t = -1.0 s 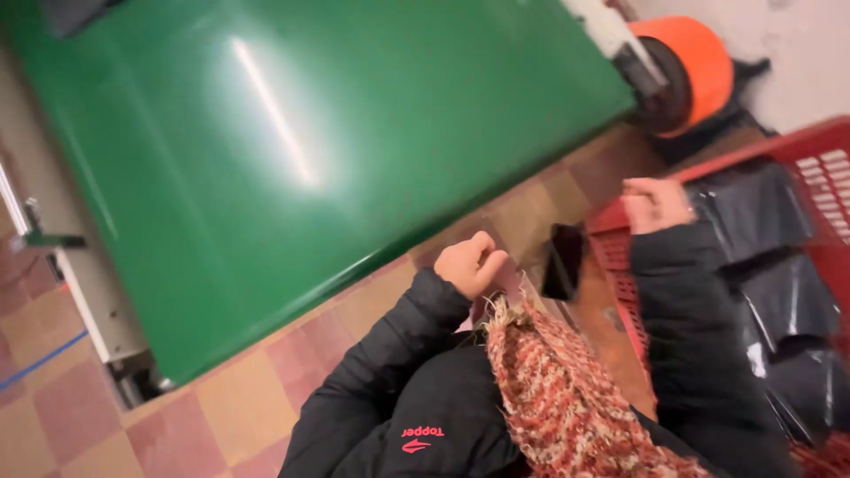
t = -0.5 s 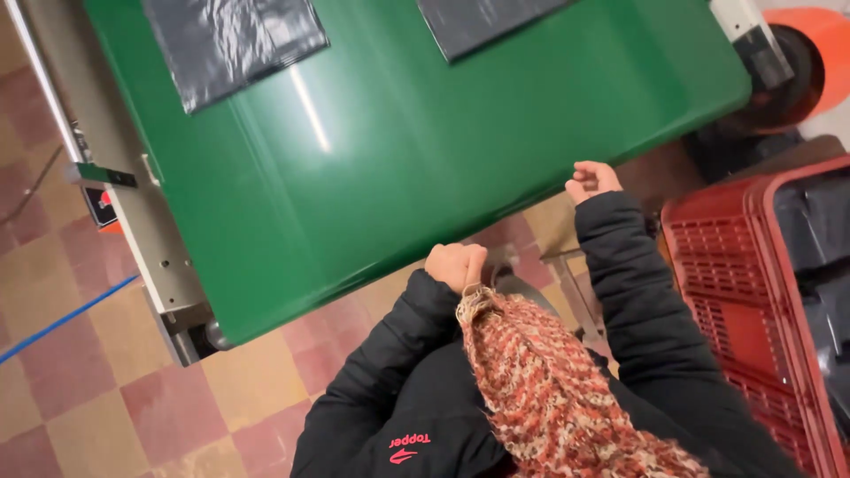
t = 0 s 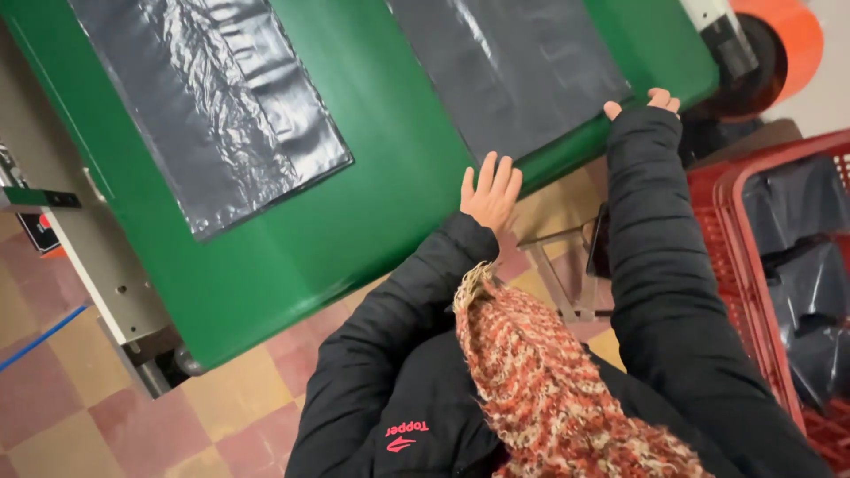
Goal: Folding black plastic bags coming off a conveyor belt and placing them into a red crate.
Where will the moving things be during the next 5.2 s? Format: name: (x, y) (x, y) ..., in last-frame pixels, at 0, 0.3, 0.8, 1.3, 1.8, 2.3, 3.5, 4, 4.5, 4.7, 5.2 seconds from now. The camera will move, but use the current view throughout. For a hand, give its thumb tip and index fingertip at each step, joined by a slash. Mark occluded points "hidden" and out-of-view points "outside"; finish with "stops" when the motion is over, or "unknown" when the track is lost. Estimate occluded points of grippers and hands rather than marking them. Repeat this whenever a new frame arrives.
black plastic bag: (507, 64) (519, 3) outside outside outside (468, 39) (504, 88) (516, 74) stops
black plastic bag: (212, 100) (212, 100) (212, 100) (212, 100) (212, 100) (212, 100) (212, 100) (212, 100) (223, 97) (219, 110) (257, 112)
left hand: (513, 208)/(514, 168) (527, 179)/(507, 143) (476, 169)/(476, 158) (366, 9)/(354, 11) (394, 27)/(408, 33) (364, 107)/(375, 104) (457, 87)/(458, 110) (365, 159)/(320, 128) (310, 159)/(303, 150) (315, 176)/(287, 155) (281, 243)/(282, 230)
right hand: (608, 106)/(653, 86) (592, 88)/(635, 43) (634, 84)/(629, 86) outside outside (536, 72)/(529, 65) (520, 124)/(510, 116) (456, 121)/(444, 114) (334, 144)/(332, 100) (339, 126)/(338, 97) (396, 171)/(385, 157)

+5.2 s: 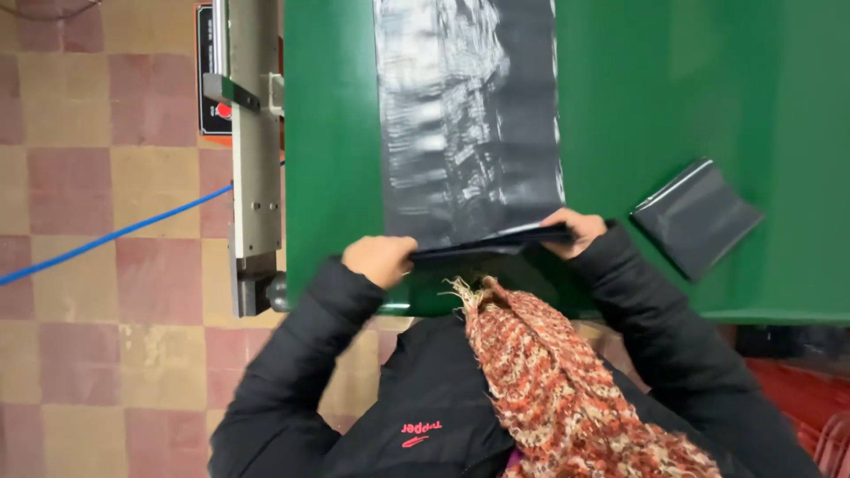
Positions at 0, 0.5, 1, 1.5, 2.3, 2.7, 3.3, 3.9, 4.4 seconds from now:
black plastic bag: (469, 133) (484, 124) (481, 151) (479, 162) (533, 180) (564, 185) (697, 199) (615, 156) outside
left hand: (413, 252)/(419, 240) (416, 54)/(404, 49) (372, 112)/(426, 114) (416, 201)/(404, 170) (509, 157)/(492, 152) (547, 165)/(538, 151) (697, 173)/(670, 158) (640, 148)/(632, 137) (771, 302)/(762, 289)
right hand: (543, 238)/(541, 221) (548, 48)/(562, 26) (543, 107)/(542, 98) (532, 192)/(528, 179) (552, 194)/(557, 190) (577, 192)/(596, 185) (719, 200)/(764, 191) (713, 189)/(786, 145) outside

